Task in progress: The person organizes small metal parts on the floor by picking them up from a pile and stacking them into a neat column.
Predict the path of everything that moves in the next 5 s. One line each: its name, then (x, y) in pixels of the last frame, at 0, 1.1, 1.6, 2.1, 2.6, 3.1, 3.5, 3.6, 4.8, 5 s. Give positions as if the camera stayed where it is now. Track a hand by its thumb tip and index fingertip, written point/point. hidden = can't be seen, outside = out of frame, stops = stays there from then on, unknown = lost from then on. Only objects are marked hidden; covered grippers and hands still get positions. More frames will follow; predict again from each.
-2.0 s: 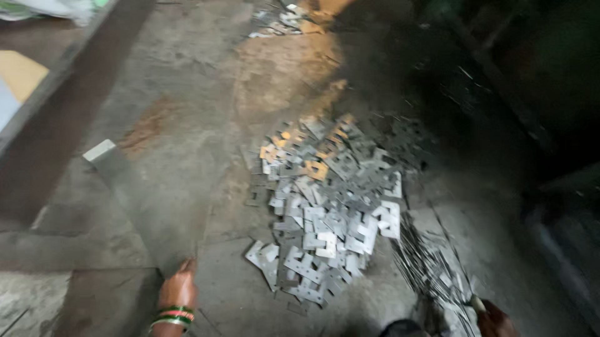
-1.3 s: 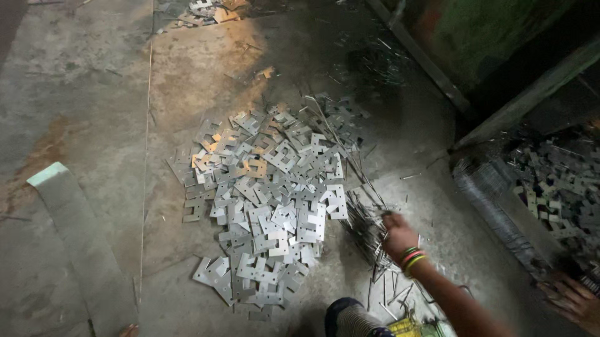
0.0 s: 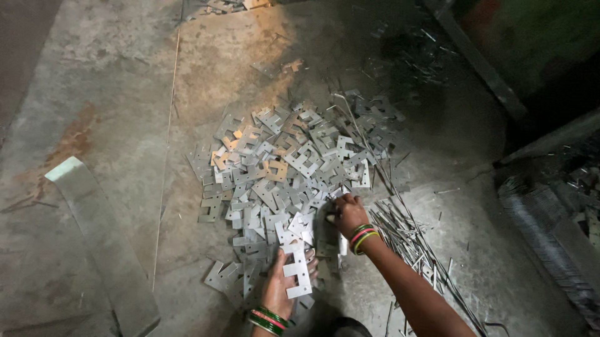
stack of E-shaped metal plates: (297, 271) (299, 267) (299, 277) (296, 290) (296, 281) (294, 286) (297, 285) (297, 287) (291, 288) (287, 289)
left hand: (278, 251)/(300, 243) (281, 248)/(300, 237) (294, 270)/(298, 257) (286, 270)/(289, 257) (279, 262)/(302, 261) (277, 265)/(298, 266) (282, 268)/(295, 264) (289, 276)/(291, 259) (262, 266)/(285, 253) (256, 269)/(291, 264)
right hand: (332, 218)/(334, 202) (363, 235)/(346, 227) (334, 265)/(334, 253) (349, 253)/(352, 237) (338, 259)/(349, 236) (351, 253)/(338, 247) (339, 273)/(349, 258) (355, 265)/(355, 256) (340, 246)/(334, 235) (329, 248)/(341, 223)

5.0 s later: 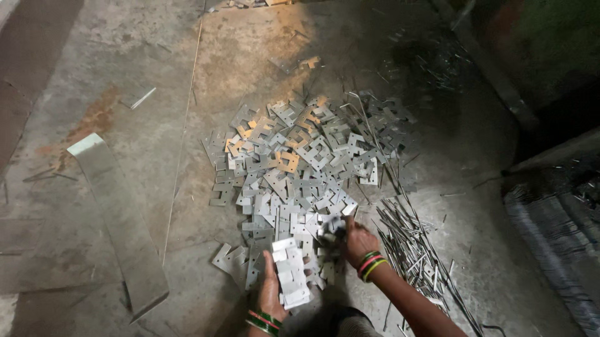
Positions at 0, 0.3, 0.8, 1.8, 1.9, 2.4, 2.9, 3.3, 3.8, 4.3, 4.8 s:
stack of E-shaped metal plates: (292, 273) (286, 275) (287, 276) (287, 281) (287, 281) (284, 277) (275, 282) (276, 284) (266, 293) (264, 300) (272, 298)
left hand: (263, 252)/(297, 250) (261, 255)/(291, 253) (256, 249)/(294, 249) (266, 256)/(286, 255) (277, 260)/(289, 258) (259, 259)/(280, 259) (267, 265)/(273, 261) (249, 264)/(271, 261) (251, 271)/(274, 274) (253, 281)/(274, 282) (264, 282)/(275, 279)
right hand: (334, 239)/(348, 216) (340, 231)/(342, 225) (333, 235)/(345, 217) (329, 248)/(330, 224) (325, 249)/(326, 226) (329, 244)/(315, 228) (322, 240)/(318, 229) (307, 254)/(294, 234) (316, 227)/(298, 222) (319, 242)/(299, 235) (310, 257)/(298, 245)

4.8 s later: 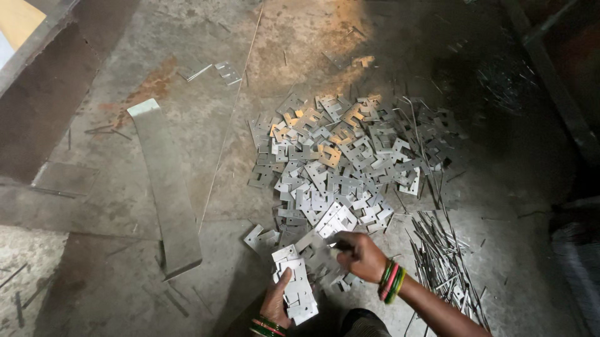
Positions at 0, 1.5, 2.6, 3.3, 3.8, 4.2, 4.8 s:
stack of E-shaped metal plates: (295, 286) (295, 285) (276, 298) (283, 295) (296, 296) (296, 301) (304, 301)
left hand: (290, 268)/(300, 268) (283, 271)/(291, 265) (276, 279)/(285, 279) (260, 270)/(278, 269) (282, 270)/(301, 274) (288, 276)/(303, 281) (302, 288)/(308, 283)
right hand: (340, 253)/(330, 239) (336, 245)/(328, 232) (315, 232)/(321, 209) (345, 262)/(350, 242) (349, 278)/(350, 265) (375, 280)/(374, 261) (343, 305)/(337, 282)

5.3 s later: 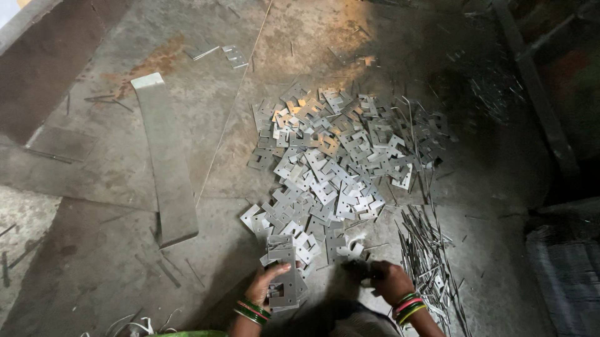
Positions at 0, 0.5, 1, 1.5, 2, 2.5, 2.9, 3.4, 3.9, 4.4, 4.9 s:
stack of E-shaped metal plates: (283, 273) (286, 275) (288, 271) (280, 272) (289, 266) (279, 264) (262, 259) (240, 222) (257, 226) (236, 245) (249, 259)
left hand: (287, 267)/(290, 261) (280, 261)/(289, 255) (276, 260)/(284, 253) (281, 267)/(286, 259) (277, 255)/(285, 251) (269, 257)/(277, 255) (255, 248)/(266, 246) (236, 215)/(242, 208) (245, 215)/(258, 215) (227, 234)/(237, 233) (240, 244)/(256, 242)
right hand: (362, 283)/(365, 270) (352, 261)/(359, 238) (329, 257)/(331, 238) (350, 247)/(357, 239) (330, 294)/(333, 272) (343, 263)/(325, 252) (315, 243)/(312, 225) (301, 257)/(303, 242) (289, 205)/(280, 192) (292, 206)/(274, 196) (296, 211)/(281, 208)

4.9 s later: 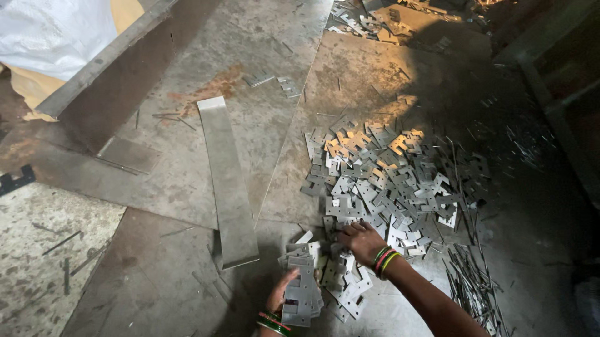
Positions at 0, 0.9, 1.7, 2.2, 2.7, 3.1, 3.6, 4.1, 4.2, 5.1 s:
stack of E-shaped metal plates: (300, 288) (295, 289) (293, 285) (299, 286) (291, 281) (288, 277) (285, 282) (275, 276) (274, 277) (202, 267)
left hand: (292, 272)/(306, 271) (284, 273)/(296, 271) (283, 270)/(293, 267) (284, 268)/(290, 262) (274, 267)/(285, 261) (268, 267)/(282, 263) (267, 270)/(284, 266) (256, 267)/(269, 258) (255, 266)/(268, 257) (182, 262)/(192, 252)
right hand: (354, 242)/(338, 237) (347, 264)/(348, 255) (361, 279)/(352, 265) (366, 279)/(351, 260) (325, 276)/(336, 259) (337, 260)/(333, 244) (315, 275)/(316, 250) (324, 241)/(320, 232) (317, 247)/(311, 236) (272, 282)/(265, 263)

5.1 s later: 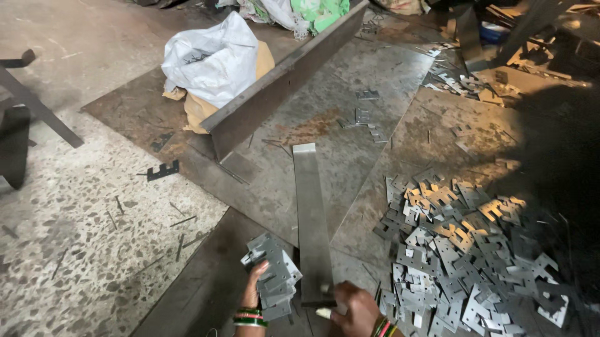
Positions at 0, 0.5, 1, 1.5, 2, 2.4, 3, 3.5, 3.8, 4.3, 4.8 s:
stack of E-shaped metal plates: (273, 275) (317, 221) (321, 221) (308, 225) (312, 211) (319, 222) (311, 226) (321, 234) (321, 237) (316, 234) (312, 226)
left hand: (259, 265)/(267, 260) (322, 229)/(317, 202) (319, 234)/(319, 205) (312, 203)/(303, 205) (277, 199)/(292, 191) (286, 202)/(302, 199) (277, 209)/(291, 198) (307, 226)/(301, 210) (305, 223)/(300, 209) (282, 209)/(298, 203) (310, 216)/(296, 206)
right hand: (331, 306)/(327, 286) (330, 234)/(349, 204) (334, 237)/(346, 200) (323, 232)/(318, 204) (312, 228)/(332, 192) (332, 200)/(341, 187) (329, 222)/(335, 206) (338, 226)/(340, 210) (337, 239)/(346, 212) (337, 215)/(335, 209) (325, 244)/(317, 209)

